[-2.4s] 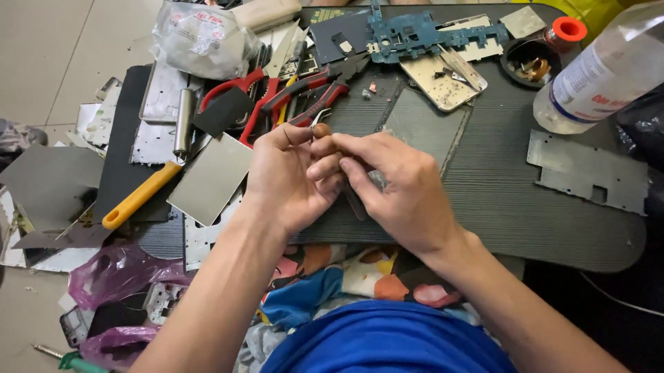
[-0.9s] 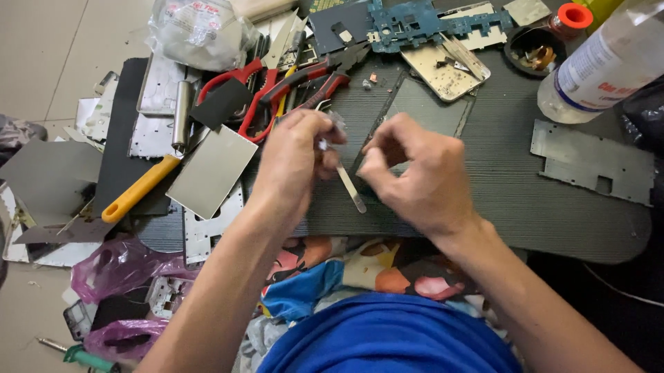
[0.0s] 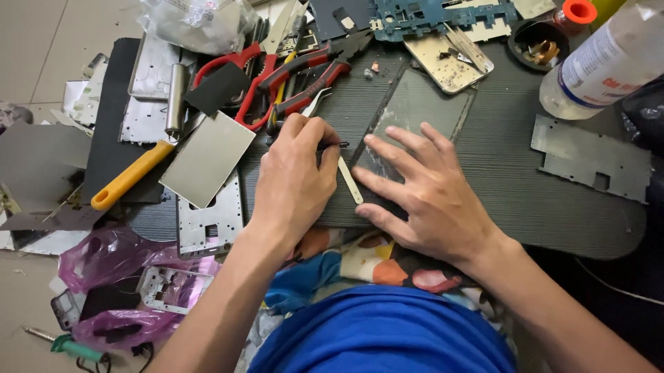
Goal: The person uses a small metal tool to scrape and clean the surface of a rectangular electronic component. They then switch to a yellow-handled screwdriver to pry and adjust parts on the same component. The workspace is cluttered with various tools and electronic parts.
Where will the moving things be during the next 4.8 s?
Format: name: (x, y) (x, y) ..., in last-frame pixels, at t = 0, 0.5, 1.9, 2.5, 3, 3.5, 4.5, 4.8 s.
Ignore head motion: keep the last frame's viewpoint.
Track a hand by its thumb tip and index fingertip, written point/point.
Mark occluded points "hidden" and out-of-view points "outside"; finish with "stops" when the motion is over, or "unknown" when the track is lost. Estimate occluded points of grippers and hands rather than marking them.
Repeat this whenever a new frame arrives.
small razor blade: (336, 145) (328, 140) (319, 138) (344, 138) (334, 136) stops
right hand: (359, 209)/(355, 171) (368, 184)/(378, 145) (388, 130)/(388, 120) (437, 30)/(456, 45) (459, 70)/(452, 83) (371, 263)/(396, 188) (379, 164)/(394, 142) (437, 38)/(451, 59)

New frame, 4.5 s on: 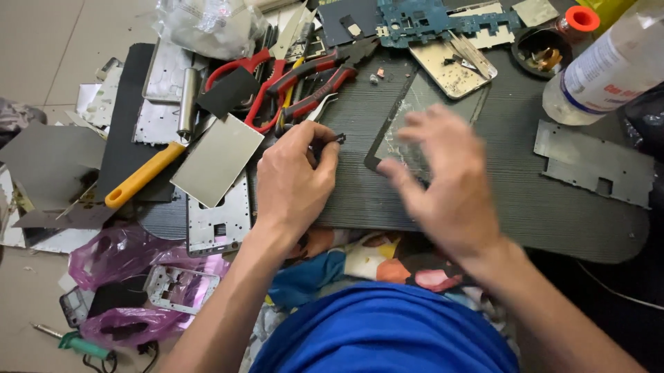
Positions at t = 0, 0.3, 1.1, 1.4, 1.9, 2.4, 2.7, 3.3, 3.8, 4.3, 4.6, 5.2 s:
cracked phone screen glass: (426, 127) (426, 127) (426, 127) (426, 127) (426, 127) (426, 127) (426, 127) (426, 127) (426, 127) (426, 127) (433, 120) (451, 124)
small razor blade: (336, 140) (335, 139) (335, 122) (335, 115) (367, 120) (370, 123) (380, 137) (396, 134) (402, 131) hidden hidden hidden
yellow-handled brush tool: (293, 79) (293, 79) (293, 79) (293, 79) (293, 79) (293, 79) (293, 79) (293, 79) (291, 83) (291, 91) (273, 88) (248, 109)
curved metal tweezers: (316, 112) (316, 112) (316, 112) (316, 112) (316, 112) (316, 112) (316, 112) (316, 112) (316, 112) (319, 135) (325, 140) (325, 140)
left hand: (330, 149)/(329, 142) (330, 149)/(329, 142) (298, 123)/(300, 121) (333, 126)/(330, 118) (358, 133)/(367, 139) (364, 136)/(369, 140) (372, 142)/(373, 144) (279, 128)/(279, 108) (269, 124)/(270, 114) (272, 122)/(268, 112) (264, 106)/(255, 108) (216, 108)/(199, 133)
right hand: (382, 165)/(397, 144) (439, 44)/(453, 64) (326, 205)/(340, 142) (367, 131)/(368, 135) (381, 152)/(373, 102) (381, 157)/(383, 117) (385, 152)/(372, 131) (406, 132)/(399, 126) (413, 128)/(406, 122) (397, 149)/(397, 142) (397, 147)/(400, 147) (427, 134)/(431, 136)

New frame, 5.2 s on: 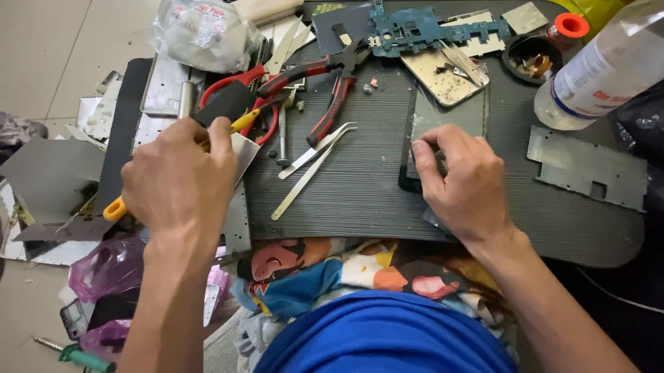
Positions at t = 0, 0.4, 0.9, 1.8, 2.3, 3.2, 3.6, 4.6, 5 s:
small razor blade: hidden hidden (418, 151) (423, 150) (423, 149) (424, 149) (440, 140) stops
yellow-handled brush tool: (245, 121) (284, 137) (320, 181) (309, 169) (321, 166) (296, 138) (326, 142) (293, 150) (323, 196)
left hand: (214, 120)/(198, 144) (257, 140)/(252, 153) (304, 182)/(281, 200) (293, 170)/(266, 190) (304, 168)/(279, 185) (276, 138)/(258, 155) (308, 140)/(283, 167) (276, 150)/(251, 173) (304, 193)/(279, 213)
right hand: (421, 144)/(425, 146) (421, 143)/(426, 144) (425, 142)/(429, 144) (433, 139)/(435, 140) (432, 139)/(434, 138) (433, 139)/(435, 139) (454, 127)/(458, 134) (452, 129)/(456, 134) (458, 126)/(460, 134)

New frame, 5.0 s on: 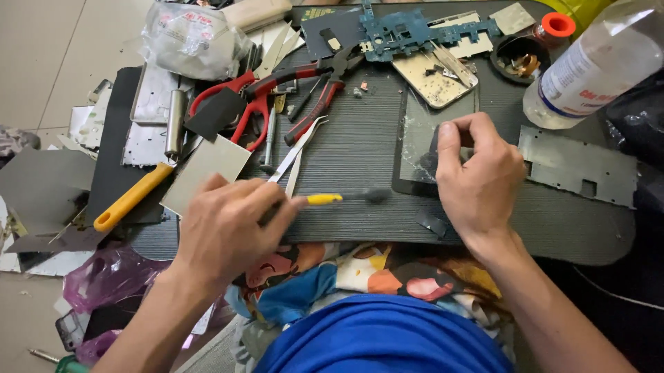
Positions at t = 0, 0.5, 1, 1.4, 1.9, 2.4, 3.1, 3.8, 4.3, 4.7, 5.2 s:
small razor blade: (436, 139) (437, 139) (417, 141) (420, 137) (435, 128) (436, 128) (433, 134) stops
yellow-handled brush tool: (316, 199) (279, 106) (268, 117) (268, 117) (269, 112) (332, 149) (320, 167) (336, 178) (340, 168) (349, 172) (346, 146)
left hand: (298, 197)/(274, 216) (256, 116)/(246, 130) (349, 163)/(351, 155) (334, 147)/(334, 139) (263, 122)/(251, 110) (310, 169)/(323, 150) (304, 176)/(300, 184) (313, 187)/(314, 198) (320, 172)/(312, 198) (346, 190)/(325, 190) (337, 155)/(320, 169)
right hand: (449, 127)/(452, 135) (451, 128)/(450, 134) (429, 140)/(428, 135) (434, 136)/(433, 134) (449, 131)/(452, 127) stops

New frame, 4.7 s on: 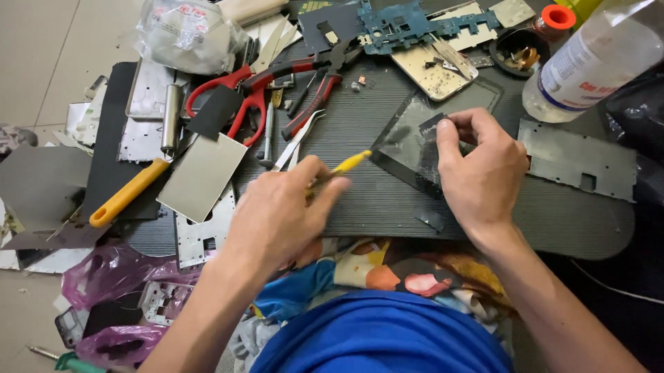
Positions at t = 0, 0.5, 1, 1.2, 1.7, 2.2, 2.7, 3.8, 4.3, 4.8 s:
cracked phone screen glass: (436, 136) (436, 136) (436, 136) (436, 136) (436, 136) (436, 136) (436, 136) (436, 136) (429, 145) (425, 146)
small razor blade: (433, 125) (432, 126) (432, 127) (431, 127) (432, 125) (426, 128) (419, 131) (421, 130) (418, 130) (364, 147)
yellow-handled brush tool: (344, 166) (341, 140) (337, 135) (347, 138) (360, 146) (321, 116) (312, 114) stops
left hand: (342, 184)/(321, 185) (332, 149)/(316, 163) (326, 146)/(306, 159) (341, 150)/(327, 162) (348, 157)/(338, 164) (313, 132)/(304, 139) (349, 149)/(355, 138) (394, 198)/(379, 141) (381, 170)/(366, 138) (355, 150)/(358, 157)
right hand: (446, 125)/(449, 124) (446, 125)/(448, 124) (447, 125)/(449, 125) (446, 122)/(444, 121) (446, 124)/(445, 121) (443, 123)/(436, 124) (436, 126)/(431, 127) (435, 129)/(436, 126) (436, 131)/(431, 130) (415, 140)/(414, 125)

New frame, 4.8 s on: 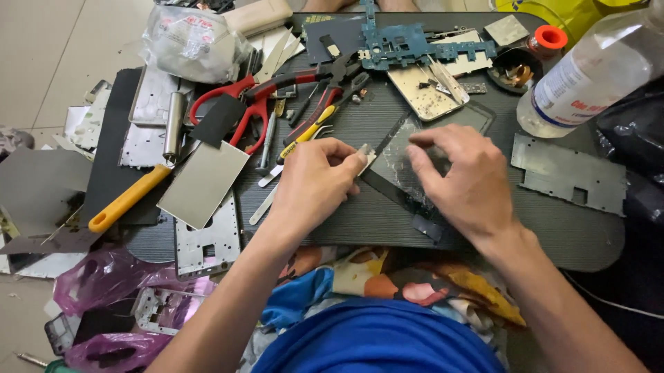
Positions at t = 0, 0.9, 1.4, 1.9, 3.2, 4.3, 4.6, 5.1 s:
left hand: (357, 160)/(359, 166) (359, 154)/(359, 172) (364, 156)/(357, 161) (365, 157)/(361, 156) (363, 151)/(359, 149) (361, 160)/(349, 159) (360, 162)/(359, 153) (364, 154)/(351, 159)
right hand: (415, 152)/(414, 137) (395, 171)/(398, 154) stops

